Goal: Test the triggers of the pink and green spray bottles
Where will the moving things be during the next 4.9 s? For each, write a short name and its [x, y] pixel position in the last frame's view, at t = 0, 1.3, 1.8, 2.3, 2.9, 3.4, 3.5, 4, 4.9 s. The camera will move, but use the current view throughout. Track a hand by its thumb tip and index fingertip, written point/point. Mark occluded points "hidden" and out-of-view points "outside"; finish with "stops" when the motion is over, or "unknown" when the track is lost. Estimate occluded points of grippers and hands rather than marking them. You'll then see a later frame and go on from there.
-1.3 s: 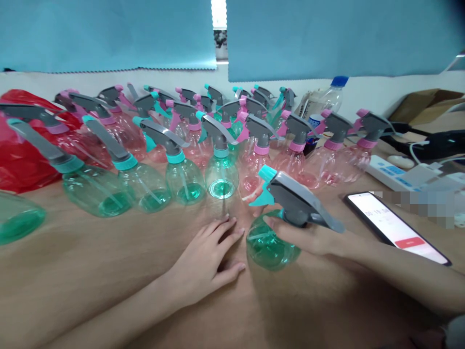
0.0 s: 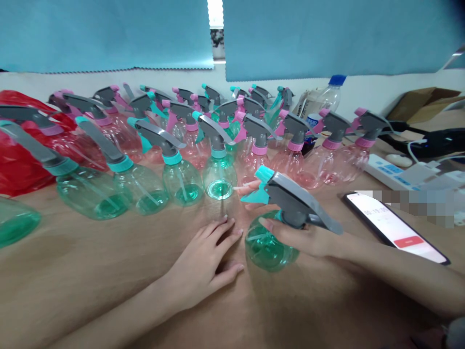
right hand: [265, 221]/[250, 194] [269, 222]/[250, 195] [269, 218]/[258, 217] [270, 219]/[270, 221] [267, 220]/[249, 191] [268, 219]/[251, 192] [269, 219]/[252, 193] stops

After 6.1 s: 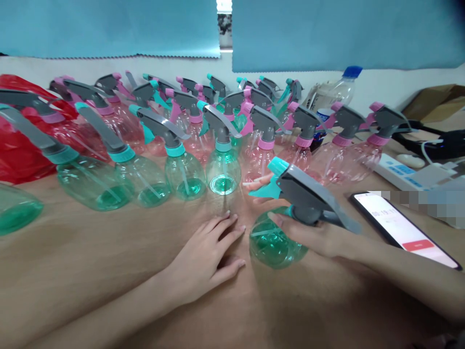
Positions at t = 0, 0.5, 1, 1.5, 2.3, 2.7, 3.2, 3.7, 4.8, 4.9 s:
green spray bottle with grey and teal trigger head: [283, 231] [283, 230] [283, 231] [283, 231] [284, 230] [284, 230] [283, 230] [283, 231] [9, 328] outside
right hand: [275, 216]/[262, 188] [273, 217]/[262, 188] [273, 216]/[263, 188] [275, 216]/[262, 191] [279, 215]/[267, 202] unknown

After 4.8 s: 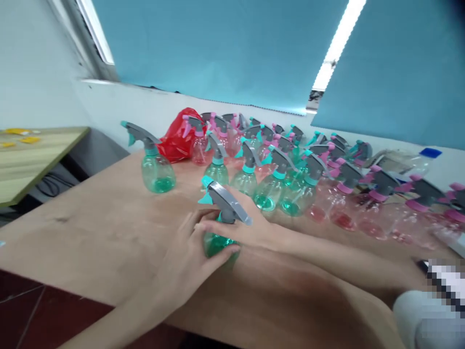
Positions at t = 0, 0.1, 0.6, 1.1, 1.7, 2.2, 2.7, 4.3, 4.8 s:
green spray bottle with grey and teal trigger head: [222, 235] [206, 233] [184, 188] [188, 180] [188, 177] [186, 171] stops
green spray bottle with grey and teal trigger head: [216, 173] [216, 173] [216, 173] [215, 181] [215, 181] [213, 197] [258, 226] [350, 234] [351, 234]
left hand: [233, 245]/[224, 218] [215, 238]/[205, 213] [188, 191]/[174, 179] [192, 181]/[182, 169] [192, 178]/[177, 160] [206, 218]/[199, 190] unknown
right hand: [202, 230]/[207, 202] [195, 233]/[200, 191] [211, 191]/[222, 168] [208, 178]/[217, 166] [208, 178]/[217, 166] [208, 197]/[215, 182] [262, 233]/[263, 206] [351, 223]/[341, 202] unknown

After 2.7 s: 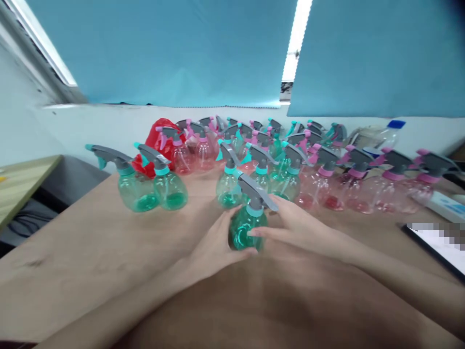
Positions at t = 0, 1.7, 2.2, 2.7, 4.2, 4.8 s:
green spray bottle with grey and teal trigger head: [248, 226] [336, 215] [337, 215] [338, 215] [344, 223] [347, 222]
right hand: [251, 233]/[249, 206] [335, 205]/[323, 186] unknown

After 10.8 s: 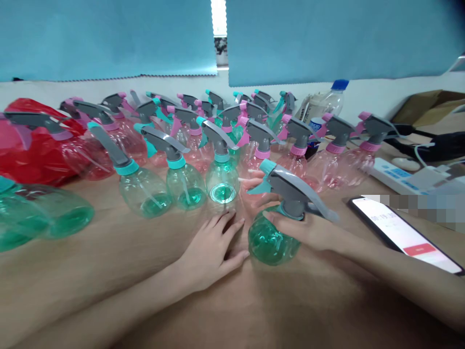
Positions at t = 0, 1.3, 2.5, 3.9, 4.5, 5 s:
right hand: [268, 215]/[247, 183] [273, 215]/[261, 199] [267, 214]/[252, 185] [270, 215]/[255, 192] [270, 214]/[255, 193] [268, 212]/[263, 204]

